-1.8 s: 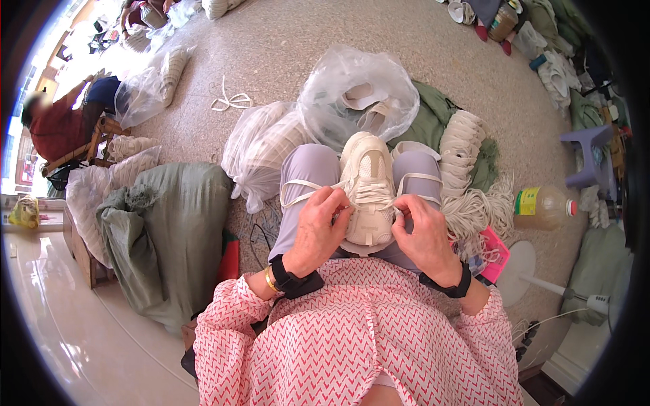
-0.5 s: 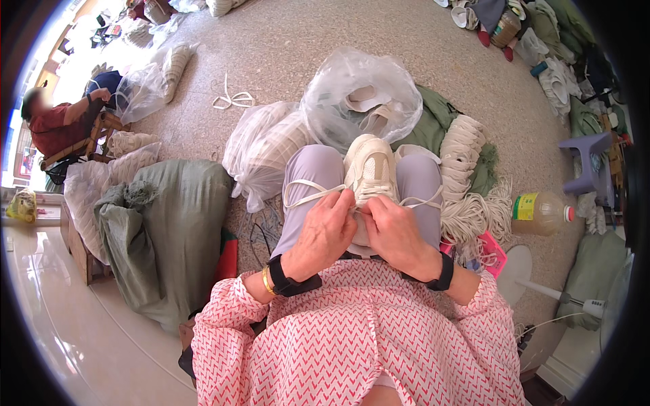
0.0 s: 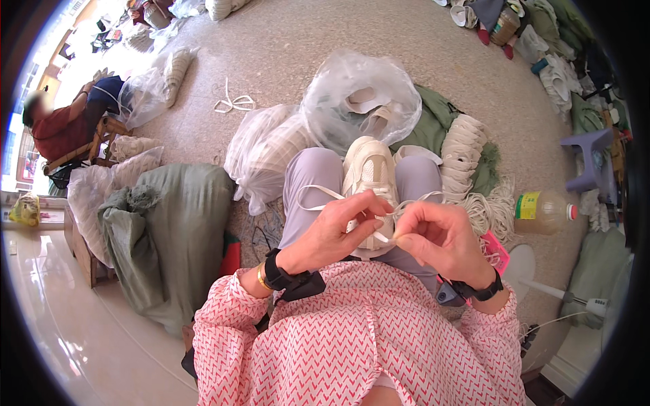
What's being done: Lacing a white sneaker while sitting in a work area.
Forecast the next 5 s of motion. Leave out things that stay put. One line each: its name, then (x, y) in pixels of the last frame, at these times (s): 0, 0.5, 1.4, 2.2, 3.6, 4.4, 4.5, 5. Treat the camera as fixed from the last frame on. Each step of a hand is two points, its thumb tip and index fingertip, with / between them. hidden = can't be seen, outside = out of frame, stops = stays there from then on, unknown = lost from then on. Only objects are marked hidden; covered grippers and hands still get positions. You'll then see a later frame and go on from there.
left hand: (378, 224)/(379, 216) (355, 217)/(353, 223) (339, 209)/(336, 205) (348, 229)/(343, 221) (350, 231)/(341, 229) (281, 247)/(274, 245) (272, 247)/(264, 245) (281, 238)/(273, 236)
right hand: (398, 241)/(400, 239) (419, 233)/(418, 236) (412, 230)/(409, 222) (445, 238)/(444, 236) (408, 215)/(408, 211) (396, 221)/(397, 213) (401, 222)/(402, 212) (408, 235)/(411, 227)

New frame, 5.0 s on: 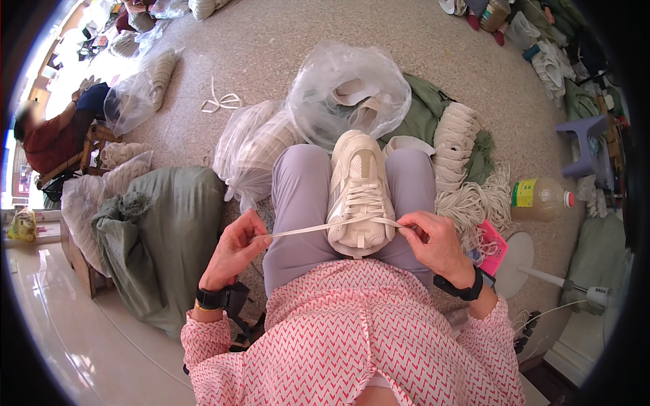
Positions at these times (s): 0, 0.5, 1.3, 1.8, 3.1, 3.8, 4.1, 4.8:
left hand: (271, 239)/(263, 237) (267, 239)/(259, 239) (262, 234)/(255, 234) (247, 233)/(240, 233) (170, 228)/(164, 227) (168, 139)/(169, 146) (299, 233)/(293, 235) (324, 218)/(317, 220)
right hand: (402, 231)/(404, 222) (402, 234)/(402, 225) (419, 223)/(418, 216) (449, 223)/(447, 215) (505, 213)/(502, 207) (516, 153)/(507, 147) (420, 220)/(413, 213) (394, 213)/(392, 206)

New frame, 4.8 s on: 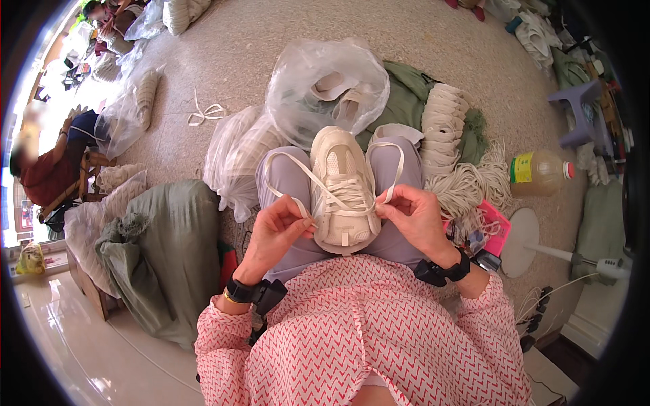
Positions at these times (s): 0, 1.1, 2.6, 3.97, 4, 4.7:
left hand: (309, 219)/(302, 221) (319, 216)/(312, 214) (323, 213)/(316, 209) (321, 223)/(319, 213) (321, 223)/(319, 214) (320, 216)/(313, 208)
right hand: (380, 206)/(377, 199) (376, 223)/(379, 206) (364, 235)/(368, 231) (332, 220)/(337, 216) (331, 220)/(337, 217) (383, 263)/(391, 261)

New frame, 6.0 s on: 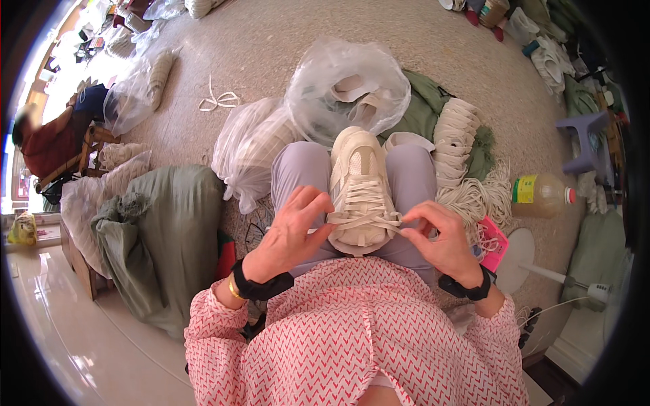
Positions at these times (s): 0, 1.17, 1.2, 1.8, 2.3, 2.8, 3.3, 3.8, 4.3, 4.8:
left hand: (328, 223)/(327, 210) (340, 221)/(331, 227) (339, 220)/(330, 226) (340, 208)/(330, 214) (338, 208)/(329, 210) (338, 209)/(331, 200) (332, 230)/(321, 226) (323, 230)/(310, 229) (335, 223)/(321, 223) (336, 228)/(323, 227)
right hand: (405, 229)/(408, 218) (399, 225)/(403, 219) (400, 226)/(405, 218) (385, 235)/(382, 239) (403, 202)/(397, 201) (404, 200)/(398, 199) (399, 209)/(395, 202) (395, 213)/(391, 205) (400, 211)/(397, 203) (405, 213)/(398, 203)

